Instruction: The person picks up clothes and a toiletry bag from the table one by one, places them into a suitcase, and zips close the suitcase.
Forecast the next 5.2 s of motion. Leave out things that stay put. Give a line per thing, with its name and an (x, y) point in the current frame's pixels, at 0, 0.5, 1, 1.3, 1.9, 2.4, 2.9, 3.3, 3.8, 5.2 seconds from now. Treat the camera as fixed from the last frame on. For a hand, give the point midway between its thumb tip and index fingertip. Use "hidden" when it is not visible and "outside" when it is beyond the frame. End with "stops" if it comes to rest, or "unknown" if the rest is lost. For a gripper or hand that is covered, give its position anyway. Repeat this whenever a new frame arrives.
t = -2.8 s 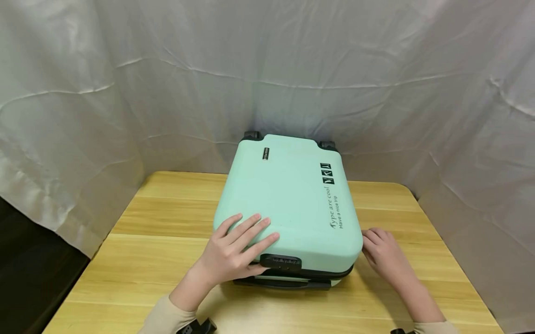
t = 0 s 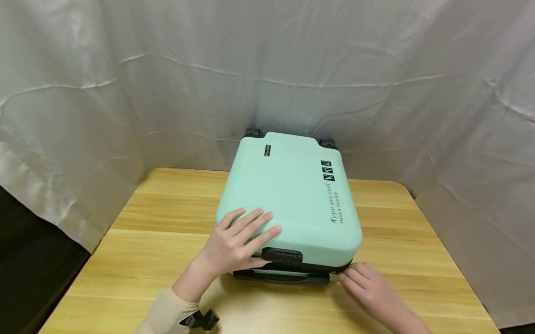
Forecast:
metal suitcase zipper pull: (336, 274) (323, 276) (323, 277) (321, 277) (321, 277) (321, 277) (317, 276) (317, 276) (316, 276) (285, 273)
right hand: (340, 282) (327, 281) (332, 282) (346, 282) (329, 289) (320, 281) (317, 282) (316, 283) (319, 285) (290, 285)

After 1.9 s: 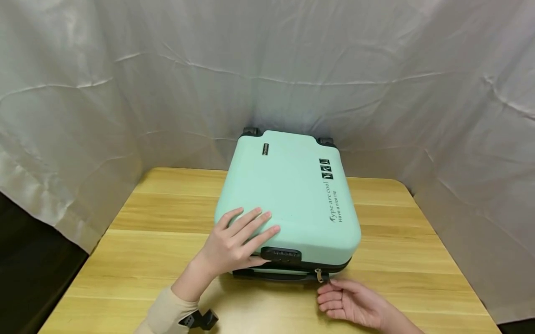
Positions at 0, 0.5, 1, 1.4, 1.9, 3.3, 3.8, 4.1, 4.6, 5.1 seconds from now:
metal suitcase zipper pull: (319, 276) (319, 276) (316, 275) (316, 275) (315, 275) (284, 273) (286, 273) (286, 273) (286, 273) (280, 272)
right hand: (328, 287) (319, 279) (316, 281) (315, 282) (318, 284) (289, 284) (291, 283) (291, 282) (290, 281) (285, 281)

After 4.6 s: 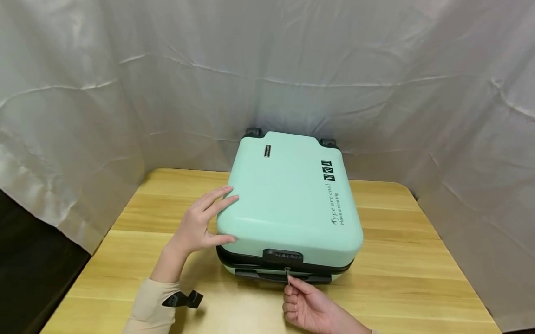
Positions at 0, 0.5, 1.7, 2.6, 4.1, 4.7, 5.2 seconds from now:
metal suitcase zipper pull: (288, 275) (282, 275) (259, 272) (257, 272) (262, 272) (260, 272) (252, 272)
left hand: (240, 219) (243, 220) (244, 221) (217, 246) (256, 278) (262, 278) (258, 275)
right hand: (293, 282) (287, 283) (263, 282) (298, 277) (295, 255) (292, 251) (292, 250)

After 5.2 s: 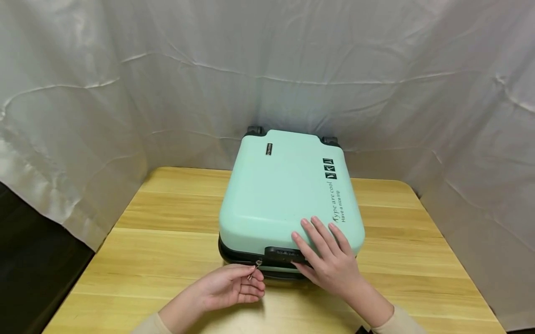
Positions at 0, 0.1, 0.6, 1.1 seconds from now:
metal suitcase zipper pull: (254, 270) (254, 268) (247, 265) (229, 260)
left hand: (260, 274) (259, 273) (247, 270) (228, 265)

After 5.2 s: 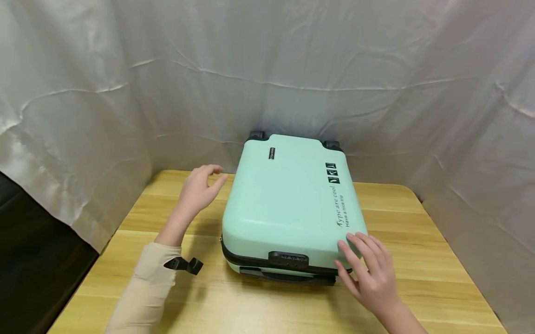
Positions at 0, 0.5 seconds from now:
left hand: (227, 173) (248, 162)

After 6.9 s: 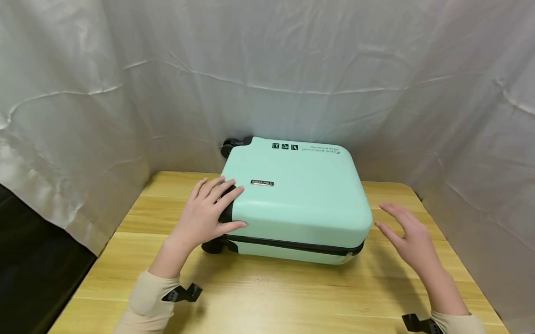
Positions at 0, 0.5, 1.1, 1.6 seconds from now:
left hand: (245, 207) (230, 209) stops
right hand: (379, 215) (378, 242) (354, 261) (345, 262)

